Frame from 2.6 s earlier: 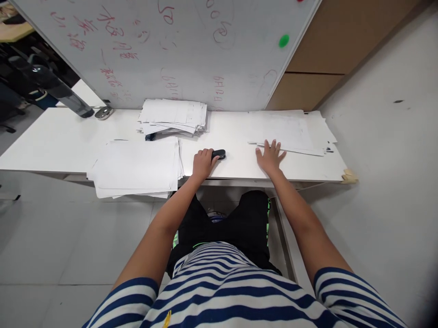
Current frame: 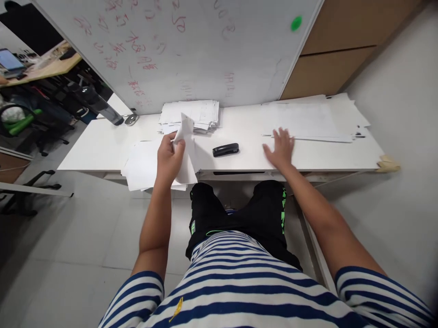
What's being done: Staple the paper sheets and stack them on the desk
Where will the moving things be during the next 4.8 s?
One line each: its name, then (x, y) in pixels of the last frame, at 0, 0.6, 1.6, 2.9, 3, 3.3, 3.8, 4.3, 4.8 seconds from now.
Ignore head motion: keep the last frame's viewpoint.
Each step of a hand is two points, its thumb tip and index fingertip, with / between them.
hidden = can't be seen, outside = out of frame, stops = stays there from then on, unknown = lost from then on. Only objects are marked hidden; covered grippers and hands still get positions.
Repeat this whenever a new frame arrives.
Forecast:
paper sheets with black edge smudges: (179, 153) (238, 139) (242, 148) (239, 145) (241, 147) (248, 149) (294, 181) (270, 177) (263, 179)
left hand: (182, 142)/(180, 138) (181, 138)/(197, 138) (210, 151)/(205, 147) (214, 153)/(211, 153) (214, 153)/(211, 153) (219, 153)/(216, 153) (231, 151)/(227, 142) (230, 153)/(229, 148) (240, 134)/(238, 136)
right hand: (262, 145)/(273, 131) (272, 152)/(269, 149) (273, 156)/(273, 155) (260, 162)/(263, 158) (261, 163)/(265, 159) (269, 166)/(273, 163) (311, 202)/(316, 199) (293, 193)/(295, 189) (288, 187)/(288, 186)

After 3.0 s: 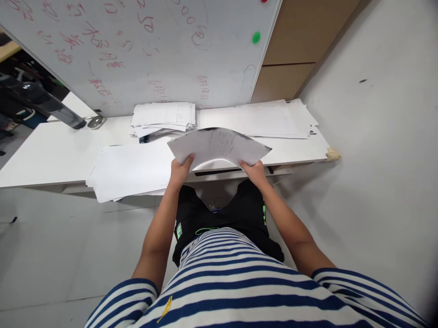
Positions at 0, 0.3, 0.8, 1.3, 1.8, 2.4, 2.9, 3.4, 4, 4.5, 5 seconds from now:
paper sheets with black edge smudges: (218, 146) (225, 148) (267, 174) (246, 173) (241, 175) (242, 175) (245, 172) (265, 171) (279, 134) (268, 121) (268, 121)
left hand: (193, 154)/(191, 154) (198, 153)/(195, 154) (210, 151)/(206, 142) (209, 153)/(208, 148) (217, 134)/(215, 136) (223, 143)/(220, 138) (210, 139)/(209, 137) (208, 153)/(204, 148) stops
right hand: (238, 160)/(241, 157) (245, 162)/(248, 159) (282, 190)/(286, 188) (267, 185)/(268, 181) (263, 180)/(263, 179) (263, 180)/(264, 180) (267, 177)/(267, 177) (291, 175)/(291, 173) (296, 138)/(298, 136) (254, 136)/(260, 130) (256, 136)/(259, 133)

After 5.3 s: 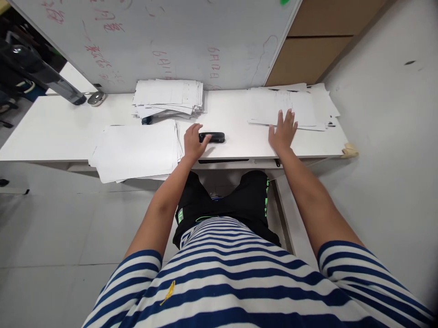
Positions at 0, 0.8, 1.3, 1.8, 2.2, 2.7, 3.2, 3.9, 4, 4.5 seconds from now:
paper sheets with round stamp and QR code: (136, 151) (136, 150) (139, 149) (140, 147) (138, 147) (139, 128) (198, 135) (225, 129) (225, 130) (247, 147)
left hand: (207, 135)/(201, 128) (169, 141)/(160, 137) (177, 143)/(161, 137) (173, 144)/(160, 138) (155, 143)/(147, 136) (130, 132)/(110, 117) (144, 138)/(166, 135) (195, 134)/(192, 131) (196, 137)/(193, 135) (202, 131)/(198, 129)
right hand: (268, 127)/(278, 111) (260, 138)/(275, 120) (260, 137)/(275, 120) (261, 136)/(275, 120) (261, 136)/(275, 122) (241, 146)/(252, 125) (236, 148)/(233, 143) (250, 143)/(248, 141) (247, 144)/(246, 142) (270, 165)/(269, 164)

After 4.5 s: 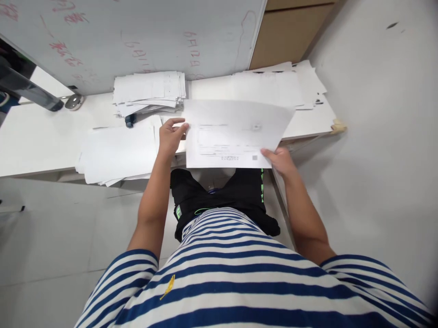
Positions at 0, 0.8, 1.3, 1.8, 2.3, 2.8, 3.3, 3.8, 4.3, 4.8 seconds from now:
paper sheets with round stamp and QR code: (234, 134) (245, 147) (237, 147) (237, 147) (243, 141) (269, 137) (273, 86) (271, 89) stops
left hand: (186, 122)/(182, 121) (202, 132)/(198, 126) (213, 111)/(208, 110) (220, 112)/(214, 107) (208, 133)/(202, 129) (206, 133)/(199, 127) (204, 133)/(198, 129) (204, 132)/(198, 128) (172, 124)/(163, 120) (154, 138)/(144, 136)
right hand: (260, 149)/(259, 149) (269, 161)/(268, 160) (265, 158)/(263, 156) (262, 163)/(260, 163) (271, 159)/(271, 161) (296, 155)/(298, 157) (304, 84)/(309, 81) (260, 117)/(270, 109) (259, 118)/(269, 111) (259, 118)/(268, 112)

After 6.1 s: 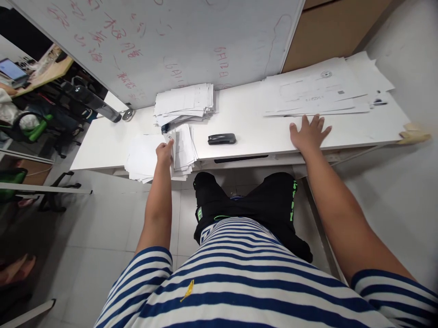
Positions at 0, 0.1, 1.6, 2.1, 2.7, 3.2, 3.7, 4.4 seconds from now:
paper sheets with text block and corner seal: (152, 155) (152, 155) (207, 152) (282, 93) (285, 111) (283, 121) (289, 155) (264, 160)
left hand: (172, 140)/(165, 148) (173, 140)/(165, 148) (167, 141)/(163, 143) (221, 113)/(211, 99) (245, 116)/(237, 112) (248, 124)/(246, 122) (228, 139)/(223, 130) (224, 144)/(222, 137)
right hand: (292, 125)/(303, 117) (292, 125)/(303, 117) (247, 164)/(245, 158) (329, 99)/(334, 92) (313, 121)/(316, 116) (304, 137)/(304, 139) (314, 176)/(315, 175) (293, 172)/(293, 169)

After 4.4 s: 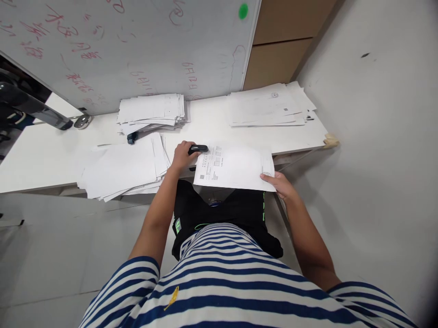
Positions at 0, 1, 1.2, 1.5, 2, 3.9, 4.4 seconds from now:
paper sheets with text block and corner seal: (235, 167) (233, 166) (233, 166) (241, 166) (251, 164) (257, 98) (260, 102)
left hand: (198, 153)/(196, 146) (212, 133)/(205, 128) (199, 123)/(198, 122) (202, 143)/(199, 141) (202, 142)/(198, 148) stops
right hand: (259, 176)/(259, 173) (256, 179)/(255, 178) (257, 178)/(257, 176) (270, 171)/(271, 169) (283, 171)/(285, 169) (287, 91)/(285, 95) unknown

